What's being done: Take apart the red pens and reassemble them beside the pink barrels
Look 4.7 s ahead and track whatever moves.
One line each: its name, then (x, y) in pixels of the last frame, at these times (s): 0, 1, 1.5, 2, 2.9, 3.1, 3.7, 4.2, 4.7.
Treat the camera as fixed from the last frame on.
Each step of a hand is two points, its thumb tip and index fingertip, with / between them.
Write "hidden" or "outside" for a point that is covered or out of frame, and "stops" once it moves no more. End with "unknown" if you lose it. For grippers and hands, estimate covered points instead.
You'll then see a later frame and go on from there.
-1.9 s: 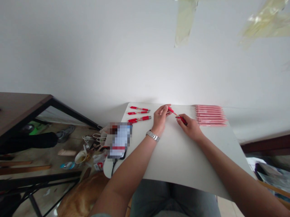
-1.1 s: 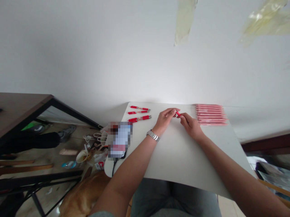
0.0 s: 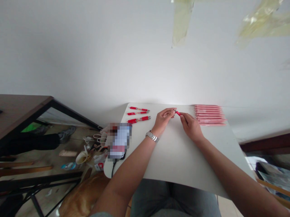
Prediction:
silver pen tip cone: (174, 111) (174, 111) (174, 112) (174, 111) (171, 109) (170, 109) (168, 112) (163, 115) (163, 116)
left hand: (175, 111)/(176, 110) (176, 112)/(175, 111) (175, 112)/(177, 112) (175, 111)/(176, 111) (171, 109)/(172, 107) (169, 109)/(170, 108) (169, 114)/(170, 112) (164, 115)/(166, 114) (164, 115)/(165, 114)

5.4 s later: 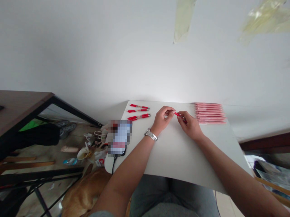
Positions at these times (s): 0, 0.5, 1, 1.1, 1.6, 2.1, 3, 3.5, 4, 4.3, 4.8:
red rubber pen grip: (177, 114) (177, 112) (179, 112) (179, 112) (178, 112) (178, 112) (178, 112) (177, 113) (170, 108) (161, 105) (159, 110)
left hand: (175, 112)/(176, 111) (170, 108)/(171, 107) (165, 107)/(165, 107) (163, 108)/(164, 107) (162, 112)/(163, 112) (162, 112)/(163, 111) (172, 110)/(171, 109) (177, 115)/(177, 113) (171, 109)/(170, 109) (162, 106)/(161, 105) (159, 111)/(159, 109)

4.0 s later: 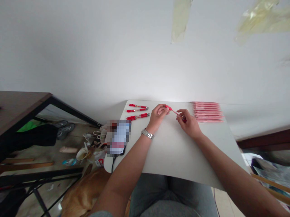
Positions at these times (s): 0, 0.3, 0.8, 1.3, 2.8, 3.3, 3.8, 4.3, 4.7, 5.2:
red rubber pen grip: (169, 108) (159, 104) (157, 110) stops
left hand: (169, 108)/(168, 108) (160, 105)/(159, 104) (157, 110)/(158, 109) (158, 110)/(158, 108) (159, 110)/(159, 109) (164, 107)/(164, 108) (174, 111)/(173, 111) (175, 113)/(176, 111) (173, 111)/(174, 110) (173, 111)/(175, 110)
right hand: (177, 117)/(177, 112) (178, 116)/(178, 113) (178, 117)/(178, 113) (178, 117)/(178, 113) (177, 116)/(178, 113) (178, 116)/(178, 113) (178, 117)/(178, 113) (177, 117)/(177, 113) (177, 117)/(176, 117) (177, 117)/(175, 118)

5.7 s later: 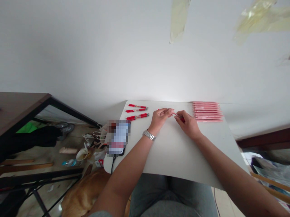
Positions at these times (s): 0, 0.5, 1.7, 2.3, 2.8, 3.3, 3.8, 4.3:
clear pen barrel: (174, 113) (173, 113) (172, 110) (167, 107) (157, 102) (159, 105) (154, 110) (154, 111)
left hand: (173, 111)/(174, 111) (173, 110)/(174, 111) (173, 111)/(172, 111) (169, 108)/(168, 108) (158, 102)/(158, 102) (163, 108)/(163, 103) (157, 109)/(156, 108) (157, 110)/(156, 109)

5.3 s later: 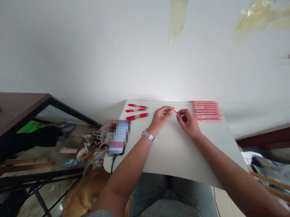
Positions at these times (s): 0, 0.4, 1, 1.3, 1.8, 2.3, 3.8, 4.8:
red pen body with clip: (183, 118) (183, 118) (183, 118) (184, 118) (184, 118) (183, 118) (182, 118) (179, 114)
red ink refill: (175, 112) (173, 111) (160, 106) (162, 105) (166, 109) (165, 112) hidden (164, 113)
left hand: (174, 111)/(174, 109) (175, 112)/(175, 112) (159, 103)/(160, 103) (164, 107)/(165, 102) (166, 113)/(168, 108) (165, 114)/(168, 112) (174, 114)/(175, 113) (161, 106)/(163, 105)

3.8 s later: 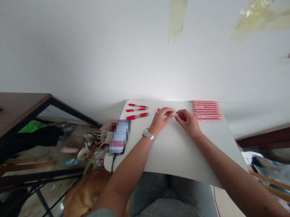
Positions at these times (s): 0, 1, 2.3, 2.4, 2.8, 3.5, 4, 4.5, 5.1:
red pen body with clip: (182, 118) (179, 113) (178, 113) (179, 113) (178, 113) (180, 112) (180, 113) stops
left hand: (174, 113)/(175, 113) (161, 106)/(163, 105) stops
right hand: (175, 116)/(177, 114) (178, 114)/(178, 112) (179, 114)/(180, 112) stops

